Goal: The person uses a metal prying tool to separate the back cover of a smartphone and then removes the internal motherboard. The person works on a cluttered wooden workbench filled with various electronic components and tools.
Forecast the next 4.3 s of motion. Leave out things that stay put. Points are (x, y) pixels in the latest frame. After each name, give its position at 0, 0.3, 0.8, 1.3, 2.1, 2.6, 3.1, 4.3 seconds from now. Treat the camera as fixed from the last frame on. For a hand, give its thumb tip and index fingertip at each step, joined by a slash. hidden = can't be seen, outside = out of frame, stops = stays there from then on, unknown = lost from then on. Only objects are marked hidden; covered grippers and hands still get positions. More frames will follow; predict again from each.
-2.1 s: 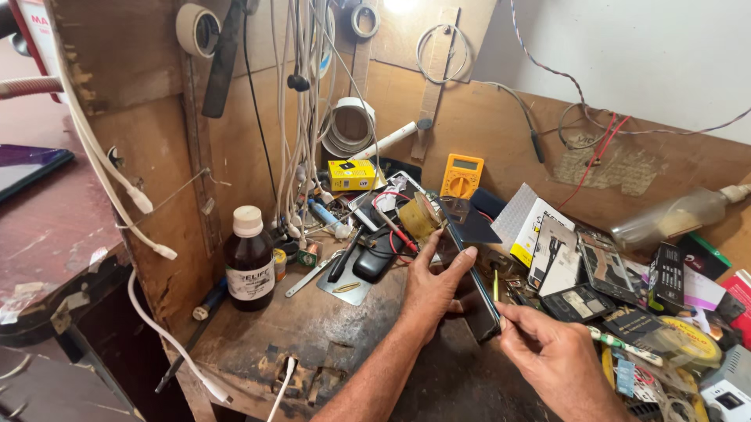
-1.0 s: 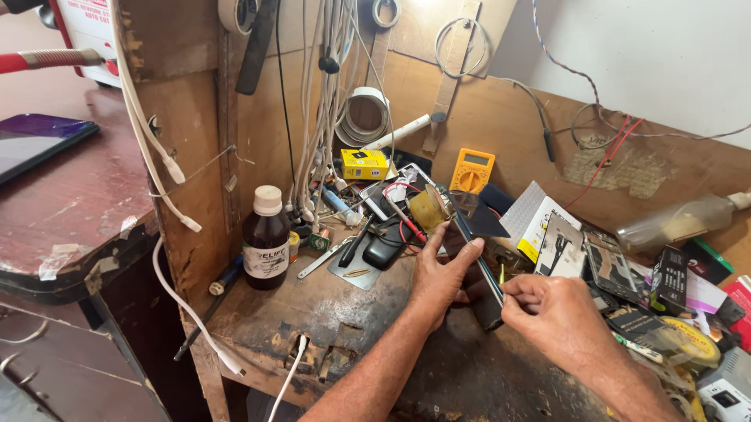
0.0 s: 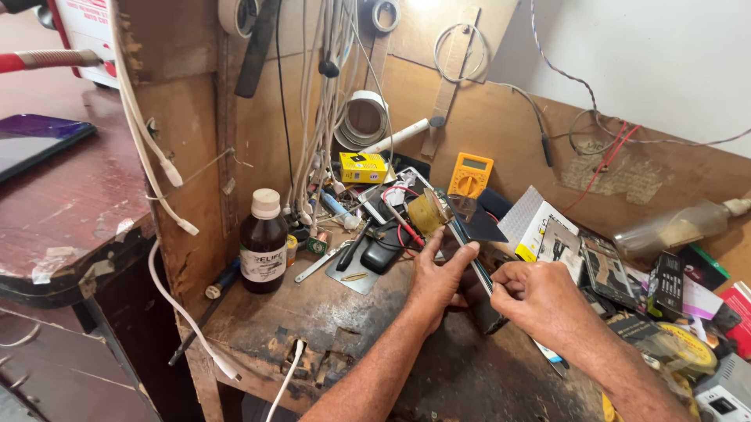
opened smartphone with exposed battery: (474, 274) (474, 275) (475, 276) (476, 278) (476, 280) (477, 280) (482, 282) (483, 287)
black phone back frame: (481, 273) (480, 272) (479, 270) (481, 272) (484, 277) (486, 277) (487, 286) (489, 291)
left hand: (475, 246)/(446, 226) (475, 249)/(450, 224) (451, 228)/(454, 227) (454, 232)/(452, 227) (456, 235)/(455, 229) (462, 247)/(463, 226) (479, 273)/(463, 238) (478, 274)/(467, 237)
right hand: (494, 291)/(500, 286) (488, 282)/(492, 269) (483, 277)/(488, 274) (485, 272)/(486, 270) (473, 257)/(484, 263) (471, 243)/(474, 246) (468, 240)/(469, 227) (463, 233)/(467, 232)

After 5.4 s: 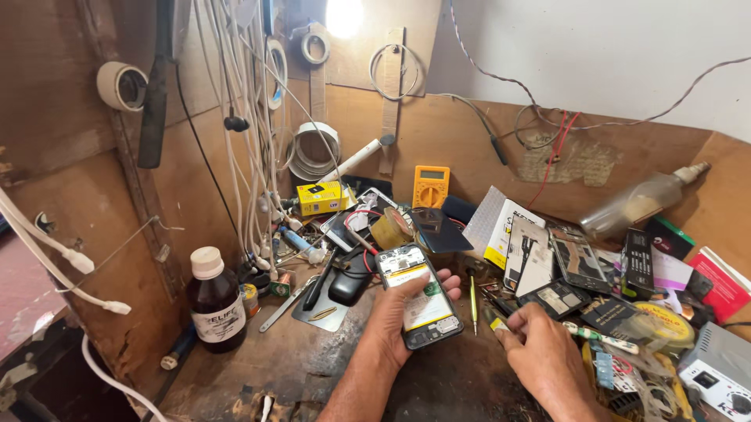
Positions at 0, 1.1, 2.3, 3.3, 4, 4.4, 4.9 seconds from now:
opened smartphone with exposed battery: (419, 295) (411, 289) (415, 290) (403, 262) (400, 260) (397, 264) (399, 266)
flat metal prying tool: (499, 327) (480, 334) (478, 335) (457, 275) (450, 289) (447, 290) (443, 291)
black phone back frame: (441, 288) (433, 280) (437, 281) (425, 255) (418, 256) (411, 261) (412, 264)
left hand: (424, 274)/(432, 267) (421, 265)/(425, 263) (426, 266)/(429, 262) (408, 251)/(395, 236) (401, 242)/(400, 235) (396, 236)/(396, 227) (397, 234)/(399, 230)
right hand: (501, 332)/(518, 330) (478, 321)/(470, 313) (477, 321)/(471, 315) (452, 271)/(451, 275) (441, 281)/(438, 283) (434, 284)/(433, 284) (431, 287)/(430, 286)

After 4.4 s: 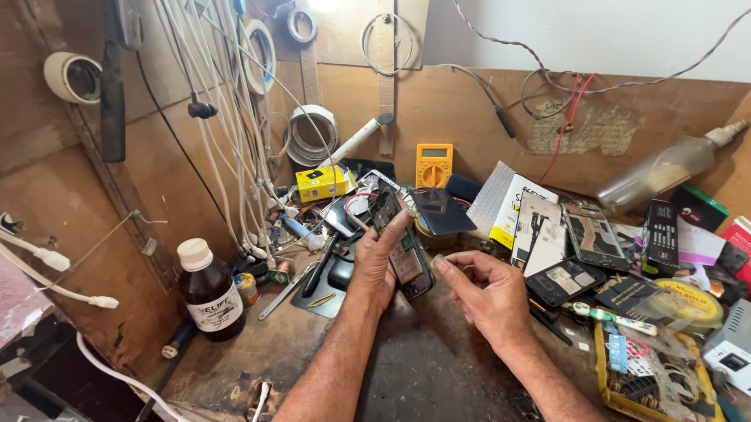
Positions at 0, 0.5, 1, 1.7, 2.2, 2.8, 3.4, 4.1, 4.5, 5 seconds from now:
opened smartphone with exposed battery: (404, 246) (405, 248) (405, 249) (409, 248) (413, 245) (420, 246) (417, 243) (411, 242) (413, 241) (420, 240)
flat metal prying tool: (452, 272) (448, 272) (448, 275) (450, 278) (469, 279) (487, 304) (483, 302) (471, 283) (477, 284) (478, 294)
black phone back frame: (418, 243) (419, 246) (419, 246) (422, 246) (434, 237) (441, 237) (438, 237) (432, 235) (435, 234) (442, 233)
left hand: (402, 218)/(402, 209) (402, 216)/(406, 212) (406, 216)/(409, 211) (408, 216)/(408, 212) (416, 218)/(410, 215) (414, 224)/(415, 219) (376, 219)/(428, 214) (370, 219)/(422, 214) (374, 217)/(427, 214) (384, 218)/(432, 208)
right hand: (442, 265)/(441, 266) (439, 268)/(438, 268) (436, 272)/(437, 273) (438, 276)/(441, 276) (454, 273)/(461, 272) (468, 274)/(467, 281) (466, 273)/(466, 284) (466, 278)/(472, 288) (473, 281)/(487, 284) (479, 292)/(488, 286)

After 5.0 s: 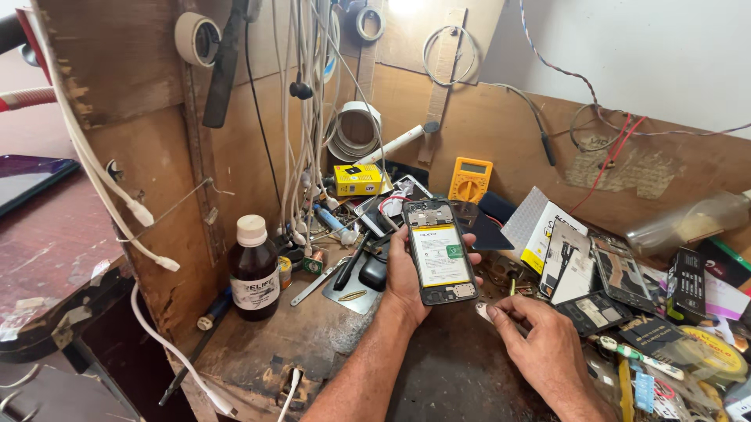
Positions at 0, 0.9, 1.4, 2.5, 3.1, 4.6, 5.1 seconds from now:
opened smartphone with exposed battery: (440, 252) (446, 259) (449, 265) (454, 267) (455, 266) stops
flat metal prying tool: (490, 314) (498, 313) (487, 318) (487, 316) (489, 312) (522, 318) (510, 339)
black phone back frame: (464, 249) (467, 257) (468, 264) (473, 267) (475, 265) (462, 262) (464, 263)
left hand: (408, 224)/(456, 222) (416, 228)/(463, 234) (420, 232)/(465, 241) (428, 233)/(469, 249) (428, 233)/(471, 247) (452, 249)/(433, 235) (453, 247)/(424, 228)
right hand: (492, 312)/(501, 308) (472, 313)/(481, 289) (472, 324)/(481, 305) (469, 325)/(482, 304) (474, 321)/(486, 299) (492, 298)/(503, 298) (487, 315)/(490, 287)

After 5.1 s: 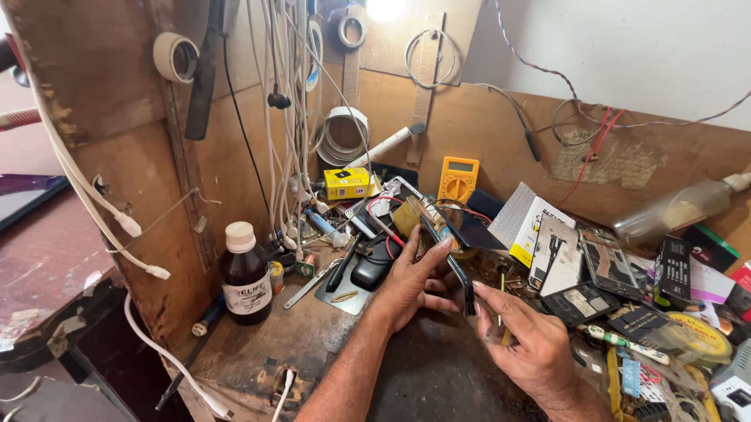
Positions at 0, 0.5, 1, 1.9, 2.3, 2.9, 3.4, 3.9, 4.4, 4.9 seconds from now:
flat metal prying tool: (503, 333) (498, 330) (484, 324) (487, 321) (496, 315) (492, 309) (502, 304) (496, 286) (488, 277) (516, 280)
black phone back frame: (458, 260) (456, 259) (457, 258) (456, 256) (461, 262) (464, 263) (464, 263) (464, 259) (461, 257) (473, 262)
left hand: (445, 245)/(418, 228) (447, 244)/(422, 231) (448, 243)/(422, 234) (452, 247)/(423, 233) (458, 251)/(424, 231) (462, 254)/(427, 226) (462, 255)/(424, 224) (462, 256)/(424, 221) (461, 253)/(423, 222) (474, 254)/(432, 217)
right hand: (480, 310)/(481, 282) (476, 310)/(480, 274) (476, 301)/(476, 266) (477, 303)/(477, 272) (480, 306)/(482, 285) (480, 307)/(483, 280) (479, 299)/(482, 285) (475, 297)/(491, 305) (478, 291)/(491, 286) (496, 290)/(496, 277)

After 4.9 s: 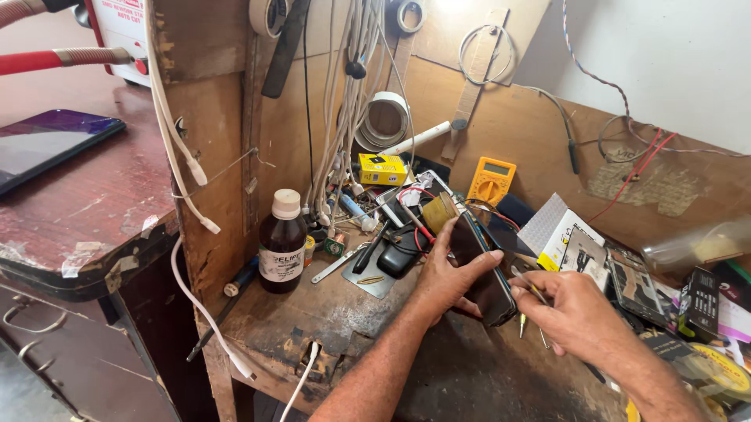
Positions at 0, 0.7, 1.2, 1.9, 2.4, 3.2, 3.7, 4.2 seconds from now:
opened smartphone with exposed battery: (481, 268) (478, 268) (480, 269) (461, 276) (447, 275) (448, 278) (454, 280) (452, 284)
flat metal prying tool: (534, 291) (520, 287) (517, 281) (519, 296) (480, 311) (517, 308) (598, 320) (601, 325)
black phone back frame: (493, 266) (490, 264) (490, 265) (475, 272) (436, 272) (460, 256) (571, 266) (575, 292)
left hand: (497, 258)/(456, 216) (498, 259)/(453, 218) (487, 248)/(448, 218) (436, 229)/(475, 249) (423, 238)/(470, 255) (426, 238)/(470, 250) (425, 237)/(472, 246) (451, 264)/(463, 253)
right hand: (513, 297)/(513, 285) (510, 298)/(518, 292) (504, 289)/(517, 295) (492, 288)/(505, 312) (431, 309)/(468, 306) (463, 300)/(514, 297) (542, 302)/(594, 311) (550, 313)/(606, 327)

